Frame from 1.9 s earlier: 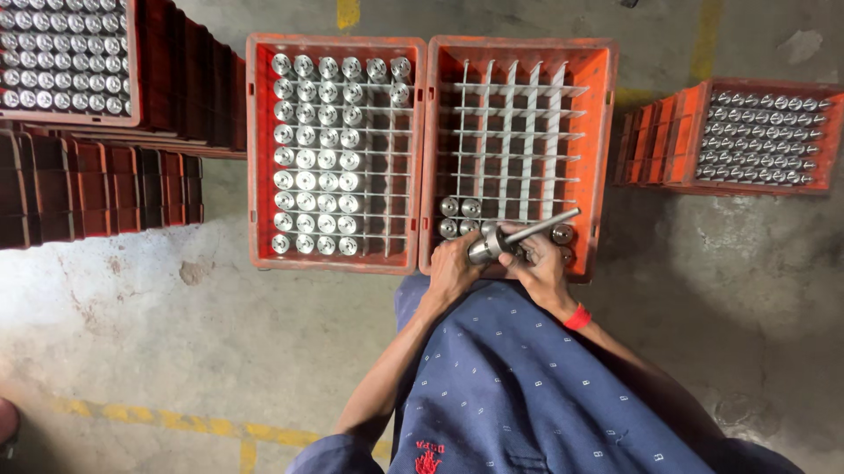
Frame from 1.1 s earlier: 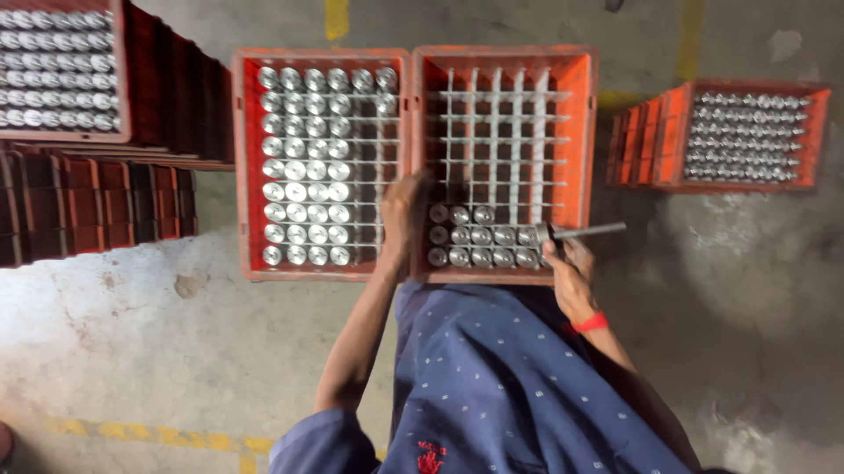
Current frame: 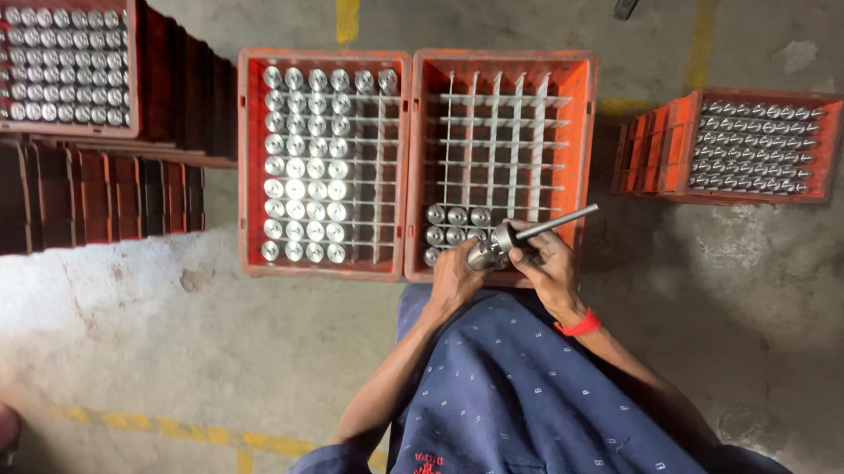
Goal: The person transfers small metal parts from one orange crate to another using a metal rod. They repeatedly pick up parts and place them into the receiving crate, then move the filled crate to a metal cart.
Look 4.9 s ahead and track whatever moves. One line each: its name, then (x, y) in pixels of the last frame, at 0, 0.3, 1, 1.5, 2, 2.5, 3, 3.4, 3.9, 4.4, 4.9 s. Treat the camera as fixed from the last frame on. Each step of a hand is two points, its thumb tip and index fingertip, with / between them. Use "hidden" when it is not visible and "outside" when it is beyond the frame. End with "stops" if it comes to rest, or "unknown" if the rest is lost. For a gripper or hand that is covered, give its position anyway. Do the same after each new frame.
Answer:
metal rod tool with round head: (538, 229) (573, 244) (627, 221) (584, 248) (560, 269) (538, 223) (547, 252) (617, 220) (590, 263) (571, 288) (537, 238)
shiny metal cylinder: (481, 257) (515, 272) (501, 223) stops
shiny metal cylinder: (386, 80) (386, 80) (386, 80) (386, 80) (394, 80) (457, 235) (499, 275) (524, 219) stops
shiny metal cylinder: (364, 80) (364, 80) (364, 80) (364, 80) (364, 80) (364, 80) (364, 80) (364, 80) (364, 80) (362, 94) (473, 259)
left hand: (489, 268)/(483, 248) (522, 287)/(517, 266) (494, 247)/(492, 214) (399, 146)/(401, 124) (409, 89)/(391, 70) (475, 248)/(469, 232) (513, 292)/(506, 268) (502, 244)/(526, 212) (367, 118)/(371, 91) (371, 98)/(349, 81) (475, 272)/(470, 253)
right hand: (511, 253)/(512, 225) (546, 272)/(543, 242) (589, 240)/(591, 219) (550, 258)/(558, 239) (525, 279)/(536, 259) (507, 246)/(512, 222) (525, 284)/(520, 251) (578, 234)/(583, 214) (558, 274)/(566, 255) (539, 294)/(546, 276) (504, 265)/(507, 234)

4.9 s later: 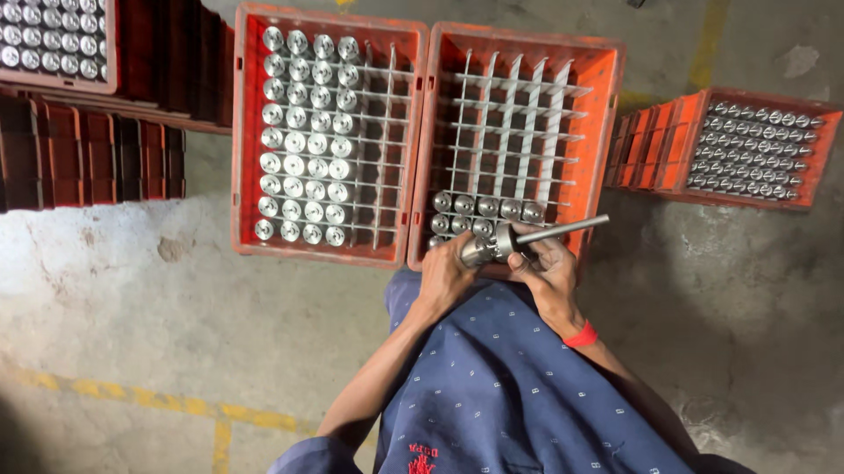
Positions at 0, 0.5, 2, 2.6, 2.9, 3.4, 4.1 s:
metal rod tool with round head: (546, 233) (584, 240) (559, 240) (556, 244) (562, 257) (600, 227) (543, 234)
shiny metal cylinder: (476, 250) (513, 259) (557, 214) stops
shiny metal cylinder: (335, 236) (335, 236) (315, 235) (485, 266) (505, 278) (441, 180) (444, 180)
left hand: (476, 262)/(472, 243) (522, 274)/(507, 247) (323, 250)/(308, 223) (497, 275)/(494, 252) (516, 294)/(514, 267) (430, 202)/(444, 169) (350, 228)/(330, 209)
right hand: (510, 259)/(514, 227) (553, 259)/(557, 232) (527, 255)/(532, 232) (519, 277)/(521, 237) (532, 290)/(527, 255) (564, 241)/(569, 218) (512, 254)/(515, 228)

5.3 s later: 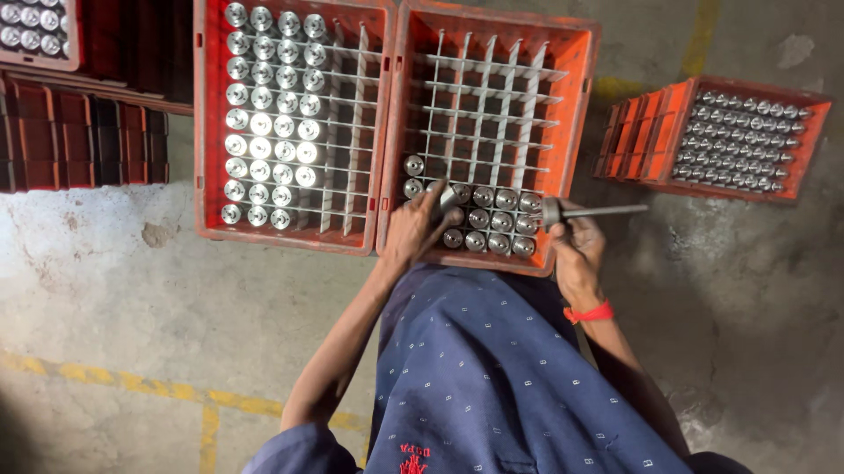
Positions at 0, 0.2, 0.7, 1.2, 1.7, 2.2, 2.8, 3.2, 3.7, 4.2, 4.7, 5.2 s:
metal rod tool with round head: (591, 212) (590, 214) (548, 227) (528, 227) (523, 222) (579, 209) (558, 232) (523, 216) (508, 212) (525, 227) (594, 210) (549, 237)
shiny metal cylinder: (446, 199) (437, 171) stops
shiny metal cylinder: (305, 175) (305, 175) (310, 176) (288, 193) (462, 241) (458, 201) (461, 171) stops
shiny metal cylinder: (306, 153) (306, 153) (306, 153) (306, 153) (306, 153) (306, 153) (306, 153) (312, 155) (408, 211) (480, 252) (484, 177) (490, 173)
left hand: (452, 221)/(446, 184) (420, 196)/(440, 159) (323, 195)/(314, 169) (316, 199)/(290, 185) (463, 254)/(464, 226) (465, 218)/(452, 180) (329, 177)/(328, 152) (334, 162)/(313, 144) (429, 218)/(419, 197) (494, 270)/(489, 245) (472, 196)/(493, 174) (330, 149)/(322, 121)
right hand: (547, 227)/(554, 204) (552, 225)/(558, 204) (513, 241)/(522, 215) (496, 244)/(498, 221) (490, 248)/(495, 216) (542, 223)/(547, 202) (524, 242)/(530, 222) (492, 234)/(494, 213) (477, 236)/(481, 209) (501, 258)/(500, 227) (556, 222)/(561, 202) (554, 252)/(545, 229)

